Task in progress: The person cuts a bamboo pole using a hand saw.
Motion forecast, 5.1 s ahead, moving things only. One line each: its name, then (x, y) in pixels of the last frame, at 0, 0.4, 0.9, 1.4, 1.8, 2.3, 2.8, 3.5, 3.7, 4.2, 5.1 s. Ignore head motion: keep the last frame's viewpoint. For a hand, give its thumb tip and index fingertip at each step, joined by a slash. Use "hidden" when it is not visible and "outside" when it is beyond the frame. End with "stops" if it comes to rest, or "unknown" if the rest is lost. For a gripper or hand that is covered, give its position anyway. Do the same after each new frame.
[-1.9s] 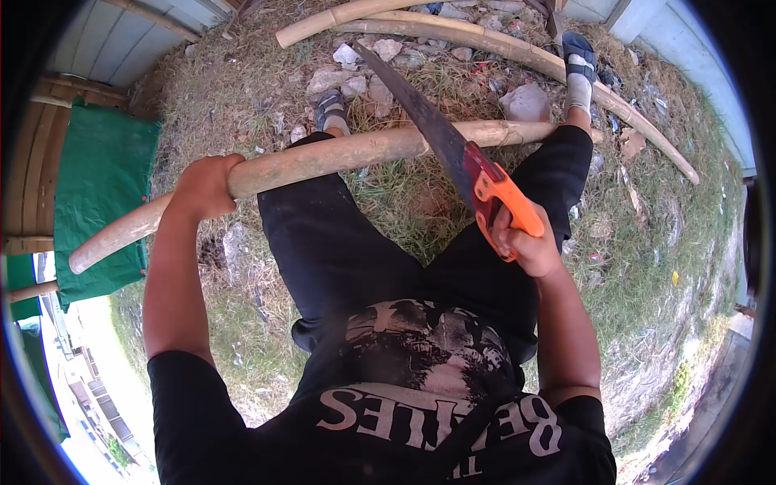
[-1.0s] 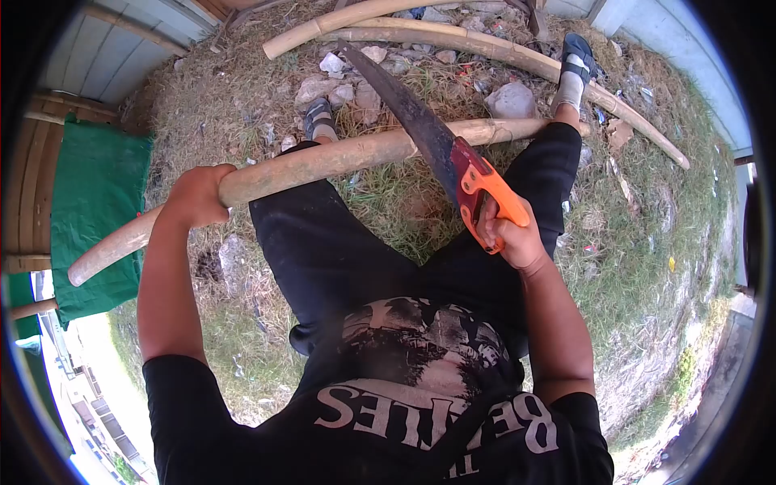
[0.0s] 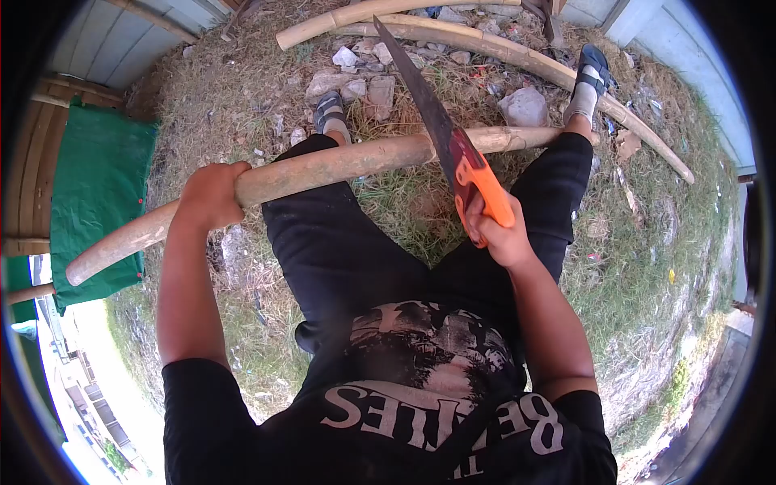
hand saw with orange handle: (451, 145) (472, 162) (472, 168) (460, 152) (464, 155) (446, 133) (455, 145) (434, 122) (457, 155) (459, 155) (432, 120)
right hand: (477, 223)/(476, 216) (530, 246)/(531, 237) (520, 237)/(524, 230) (497, 212)/(502, 211) (505, 218)/(510, 217) (482, 183)/(486, 186) (500, 206)/(500, 202) (477, 158)/(482, 160) (499, 219)/(497, 210) (514, 223)/(516, 223) (478, 154)/(481, 156)

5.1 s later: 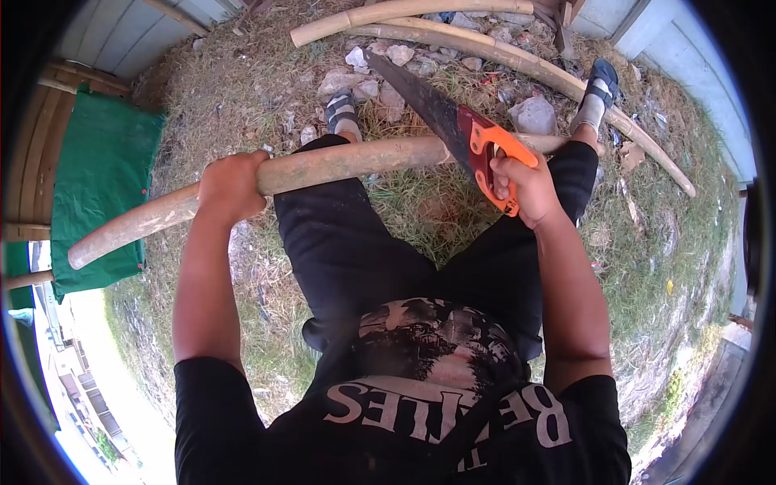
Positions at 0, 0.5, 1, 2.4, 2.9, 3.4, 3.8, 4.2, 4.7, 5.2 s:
hand saw with orange handle: (453, 126) (472, 141) (477, 168) (479, 145) (517, 128) (517, 143) (505, 154) (487, 166) (489, 180) (500, 164)
long bamboo pole: (341, 161) (346, 157) (336, 160) (344, 154) (358, 156) (361, 158) (359, 161) stops
left hand: (252, 197)/(263, 166) (249, 194)/(263, 164) (252, 195)/(263, 163) (250, 193)/(263, 161) (258, 184)/(269, 143) (257, 187)/(269, 152) (257, 203)/(268, 172) (267, 202)/(267, 166) (264, 204)/(265, 168) (268, 165)/(257, 155)
right hand: (496, 162)/(498, 164) (509, 202)/(512, 199) (517, 239)/(522, 235) (523, 186)/(525, 187) (540, 221)/(548, 209) (525, 222)/(534, 210) (527, 245)/(536, 228) (519, 253)/(524, 238) (527, 269)/(531, 255) (532, 252)/(538, 238)

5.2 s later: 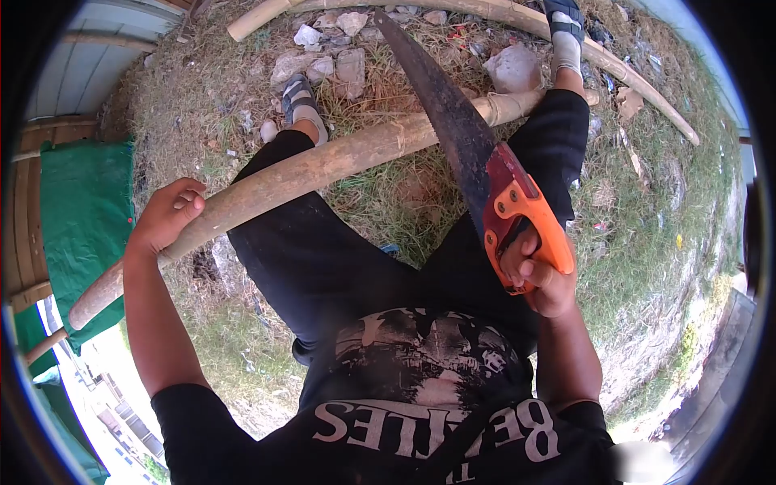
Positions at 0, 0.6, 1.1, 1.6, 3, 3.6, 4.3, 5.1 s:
hand saw with orange handle: (473, 153) (464, 44) (432, 33) (432, 31) (486, 138) (473, 157) (478, 152) (461, 176)
long bamboo pole: (306, 171) (305, 189) (307, 196) (310, 193) (311, 141) (319, 172) (317, 161) (307, 155)
left hand: (206, 204)/(199, 189) (121, 311)/(128, 249) (112, 313)/(112, 268) (96, 300)/(98, 315) (189, 207)/(180, 178) (197, 237)/(187, 206) (181, 220)/(169, 194) (211, 226)/(182, 196)
right hand: (521, 269)/(529, 247) (457, 108)/(473, 97) (415, 82)/(431, 66) (423, 77)/(436, 68) (519, 239)/(526, 219) (552, 258)/(552, 244) (561, 263)/(564, 248) (544, 282)/(543, 262)

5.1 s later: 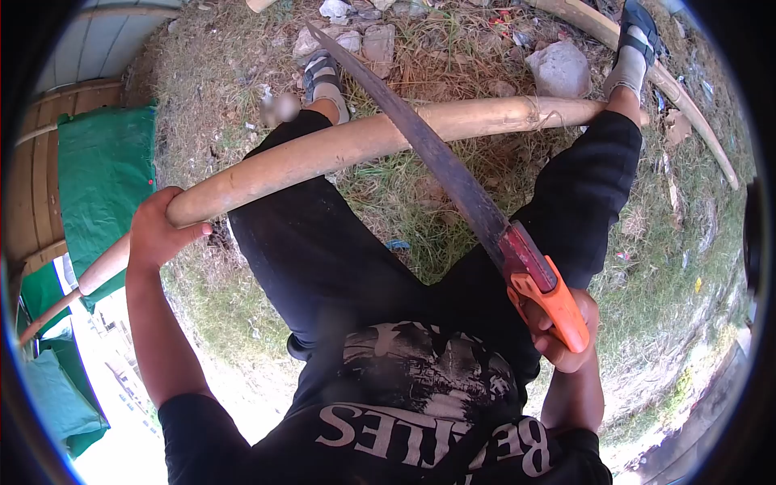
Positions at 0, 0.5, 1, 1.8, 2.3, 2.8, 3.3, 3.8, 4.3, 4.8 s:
hand saw with orange handle: (475, 209) (480, 213) (496, 239) (452, 204) (443, 191) (394, 154) (427, 173) (439, 205) (428, 202) (435, 200)
long bamboo pole: (313, 154) (307, 155) (300, 158) (280, 166) (280, 176) (279, 178) (281, 175) (270, 177) (275, 181) (271, 190)
left hand: (209, 231)/(181, 197) (205, 232)/(185, 201) (204, 234)/(188, 205) (197, 229)/(183, 196) (203, 243)/(190, 209) (203, 247)/(190, 214) (199, 243)/(189, 210) (198, 238)/(188, 205) (202, 242)/(190, 211) (205, 249)/(192, 217)
right hand: (535, 349)/(543, 325) (532, 355)/(542, 334) (539, 371)/(550, 359) (506, 332)/(513, 326) (499, 324)/(506, 315) (437, 263)/(437, 252) (485, 291)/(489, 284) (492, 315)/(498, 304) (474, 323)/(478, 318) (485, 320)/(492, 315)

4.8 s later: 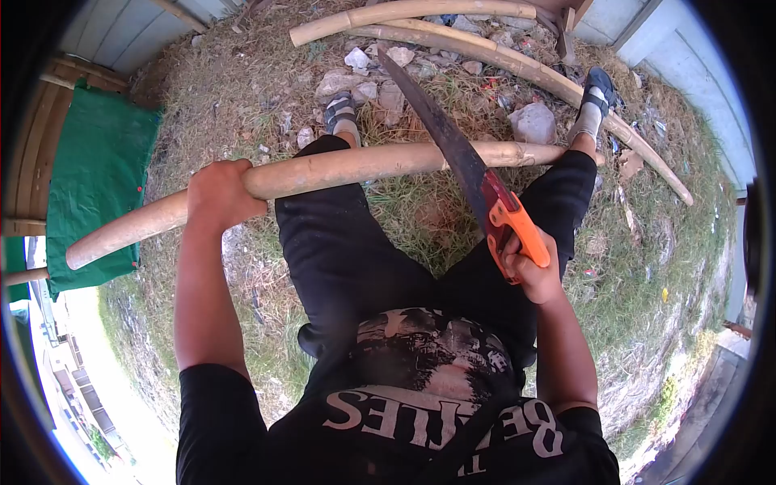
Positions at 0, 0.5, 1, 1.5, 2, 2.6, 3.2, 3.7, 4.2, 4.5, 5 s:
hand saw with orange handle: (473, 175) (458, 154) (450, 138) (461, 160) (470, 168) (477, 187) (469, 177) (466, 174) (482, 184) (490, 180) (501, 182)
left hand: (256, 208)/(249, 178) (258, 202)/(251, 173) (252, 198)/(245, 169) (251, 201)/(247, 172) (253, 193)/(247, 165) (254, 196)/(248, 166) (256, 201)/(248, 173) (256, 202)/(248, 174) (256, 197)/(247, 168) (257, 197)/(246, 167) (254, 214)/(248, 189)
right hand: (509, 260)/(513, 256) (479, 235)/(484, 227) (479, 195)/(480, 189) (488, 243)/(490, 237) (511, 249)/(513, 243) (508, 275)/(513, 269) (502, 252)/(505, 246) (504, 258)/(507, 252) (523, 272)/(526, 264) (539, 265)/(541, 253) (540, 274)/(542, 266)

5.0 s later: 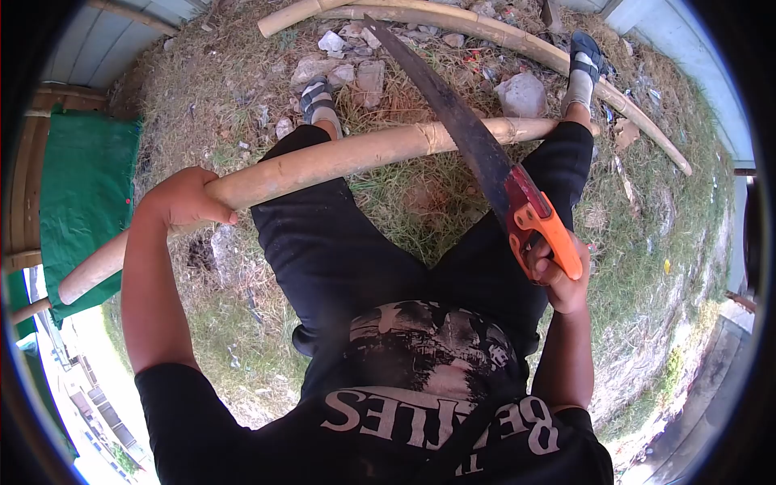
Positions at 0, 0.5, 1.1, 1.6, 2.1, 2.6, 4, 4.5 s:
hand saw with orange handle: (490, 165) (469, 172) (464, 155) (410, 113) (402, 110) (437, 136) (453, 162) (449, 160)
long bamboo pole: (315, 164) (318, 157) (302, 159) (295, 168) stops
right hand: (537, 266)/(540, 255) (514, 264)/(519, 254) (526, 219)/(528, 219) (460, 149)/(468, 154) (443, 145)/(451, 147) (485, 200)/(495, 201) (506, 232)/(509, 227) (503, 246)/(506, 241)

